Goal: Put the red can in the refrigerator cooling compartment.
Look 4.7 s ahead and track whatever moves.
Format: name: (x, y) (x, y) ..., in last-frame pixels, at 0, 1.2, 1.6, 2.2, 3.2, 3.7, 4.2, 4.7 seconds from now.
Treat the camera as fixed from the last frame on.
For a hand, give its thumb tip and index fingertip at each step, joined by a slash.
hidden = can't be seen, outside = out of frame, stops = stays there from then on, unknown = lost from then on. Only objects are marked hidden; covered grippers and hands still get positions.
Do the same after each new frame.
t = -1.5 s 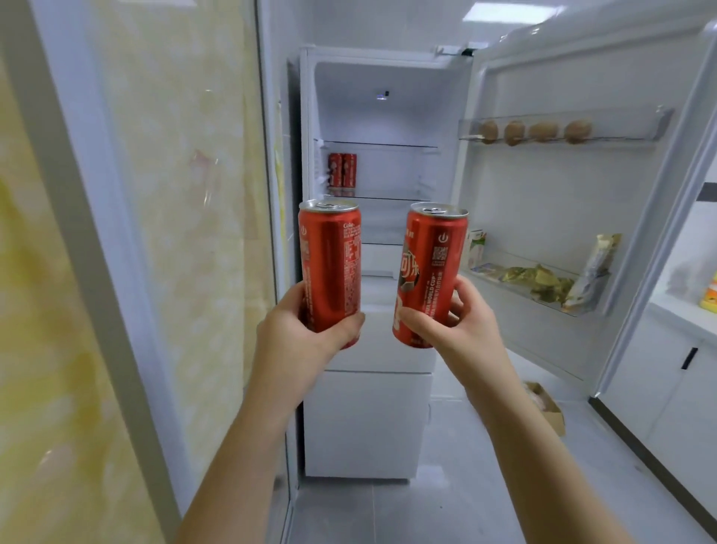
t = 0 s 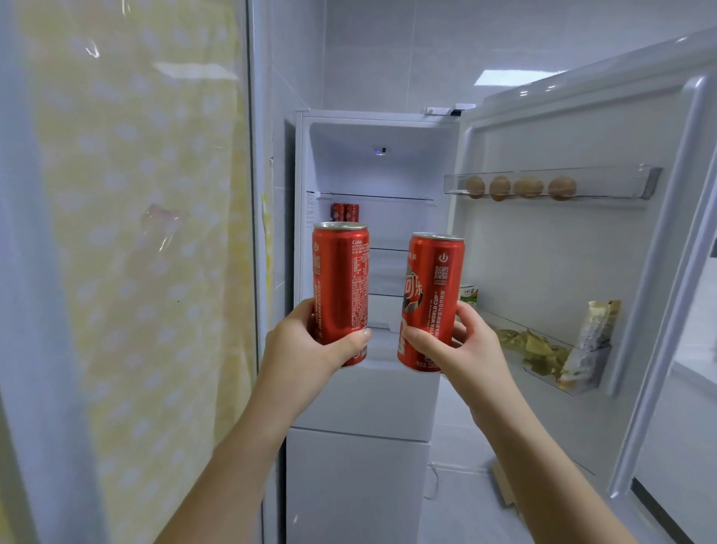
red cola can: (341, 293) (338, 237) (352, 229) (364, 222) stops
red cola can: (430, 302) (354, 228) (374, 221) (374, 214) stops
left hand: (367, 331)/(345, 304) (348, 249)/(338, 239) (363, 240)/(352, 230) (370, 231)/(361, 224) (371, 233)/(363, 231) (369, 232)/(360, 231) (364, 232)/(357, 232) (364, 229)/(366, 230)
right hand: (405, 329)/(427, 299) (359, 252)/(371, 240) (370, 236)/(382, 230) (371, 228)/(382, 222) (371, 233)/(380, 229) (370, 231)/(379, 229) (372, 229)/(381, 232) (378, 230)/(382, 233)

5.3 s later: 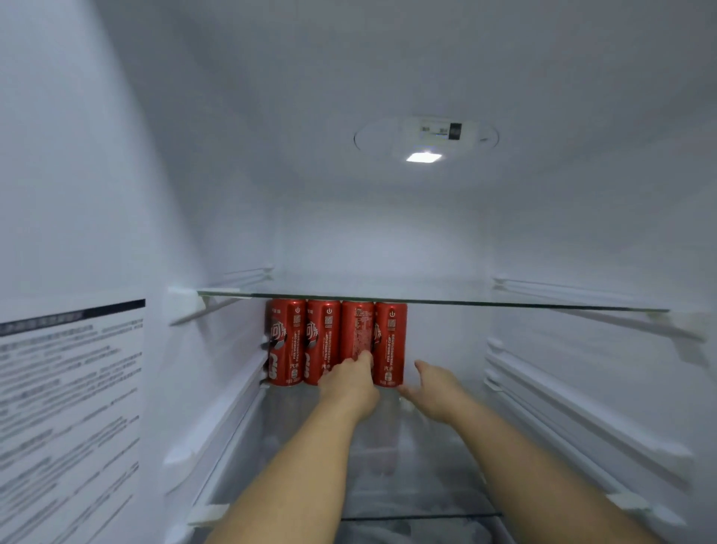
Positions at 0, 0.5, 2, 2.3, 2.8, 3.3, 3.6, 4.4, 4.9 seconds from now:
left hand: (367, 381)/(370, 360) (438, 385)/(420, 360) unknown
right hand: (394, 382)/(412, 363) (534, 437)/(532, 387) unknown

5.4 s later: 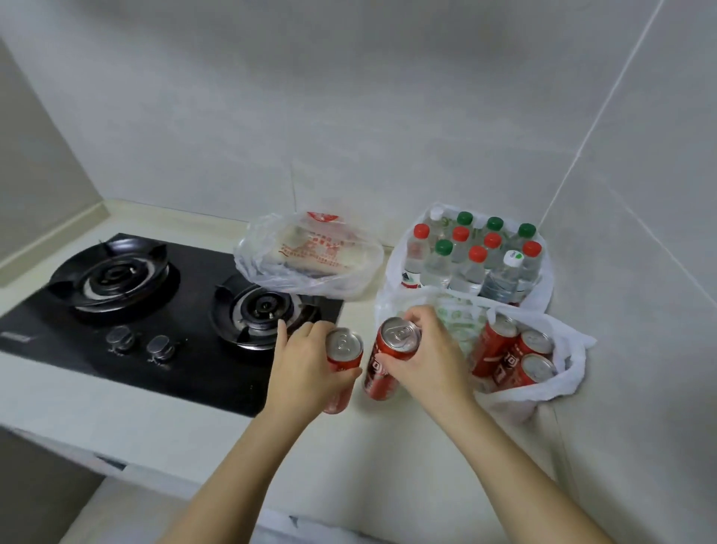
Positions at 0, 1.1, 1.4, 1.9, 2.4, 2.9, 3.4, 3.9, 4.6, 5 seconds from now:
red cola can: (341, 368) (331, 404) (329, 404) (330, 406) (330, 407) (297, 312) (197, 184) (146, 159) outside hidden
red cola can: (390, 358) (395, 405) (396, 403) (400, 408) (402, 411) (391, 310) (360, 170) (302, 140) (14, 233) hidden
left hand: (360, 367)/(340, 332) (342, 413)/(325, 375) (340, 429)/(313, 381) (340, 439)/(324, 399) (350, 433)/(330, 404) (330, 352)/(308, 327) (260, 246)/(230, 213) (220, 230)/(172, 181) outside unknown
right hand: (376, 357)/(402, 323) (383, 408)/(402, 367) (394, 416)/(419, 376) (376, 433)/(398, 408) (381, 440)/(395, 419) (359, 353)/(375, 321) (313, 230)/(337, 183) (269, 208)/(283, 158) outside unknown

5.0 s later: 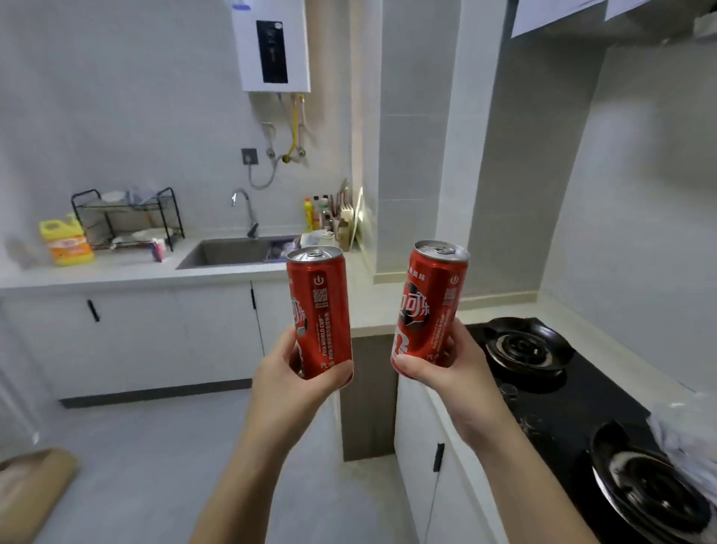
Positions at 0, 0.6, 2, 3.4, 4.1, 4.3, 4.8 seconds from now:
red cola can: (320, 317) (51, 402) hidden hidden hidden hidden hidden
red cola can: (428, 311) (199, 329) hidden hidden hidden hidden hidden
left hand: (358, 361)/(329, 324) (139, 439)/(82, 413) unknown
right hand: (389, 357)/(413, 307) (187, 402)/(191, 340) unknown

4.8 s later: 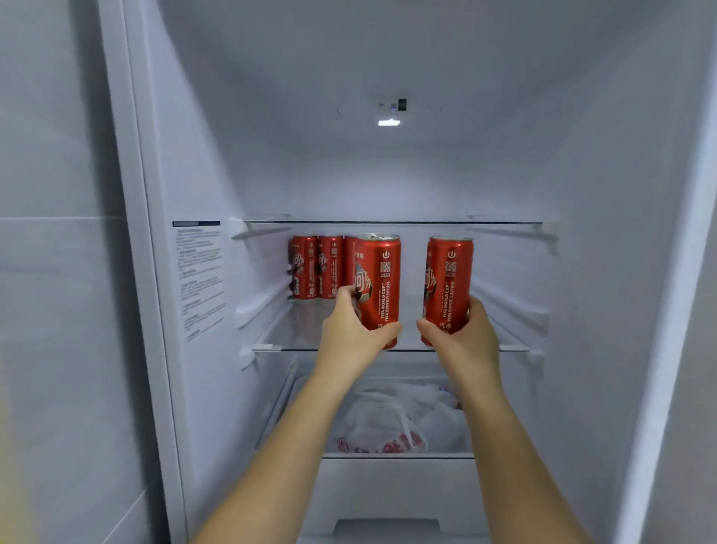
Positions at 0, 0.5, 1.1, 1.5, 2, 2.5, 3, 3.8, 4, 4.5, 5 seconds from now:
red cola can: (376, 292) (385, 292) (393, 287) (400, 274) (406, 271) (406, 266) stops
red cola can: (447, 290) (438, 293) (432, 289) (428, 275) (432, 270) stops
left hand: (401, 323)/(367, 288) (404, 320)/(374, 293) (406, 317)/(376, 297) (407, 299)/(384, 290) (411, 292)/(389, 291) (416, 286)/(409, 282) (408, 286)/(405, 280) (399, 287)/(404, 277) (399, 292)/(404, 280) (435, 288)/(433, 278) (646, 392)/(630, 331)
right hand: (414, 322)/(443, 298) (409, 318)/(438, 299) (416, 316)/(446, 302) (415, 295)/(436, 293) (421, 288)/(437, 288) (426, 285)/(441, 276) (428, 288)/(437, 276) (426, 286)/(430, 266) (418, 291)/(431, 269) (477, 331)/(473, 282) outside

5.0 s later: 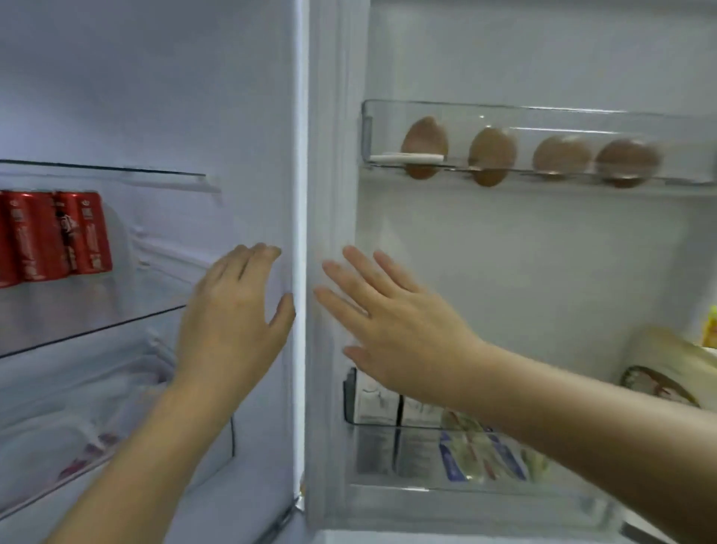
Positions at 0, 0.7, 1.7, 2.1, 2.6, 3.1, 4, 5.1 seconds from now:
left hand: (283, 292)/(270, 253) outside unknown
right hand: (351, 348)/(332, 285) outside unknown

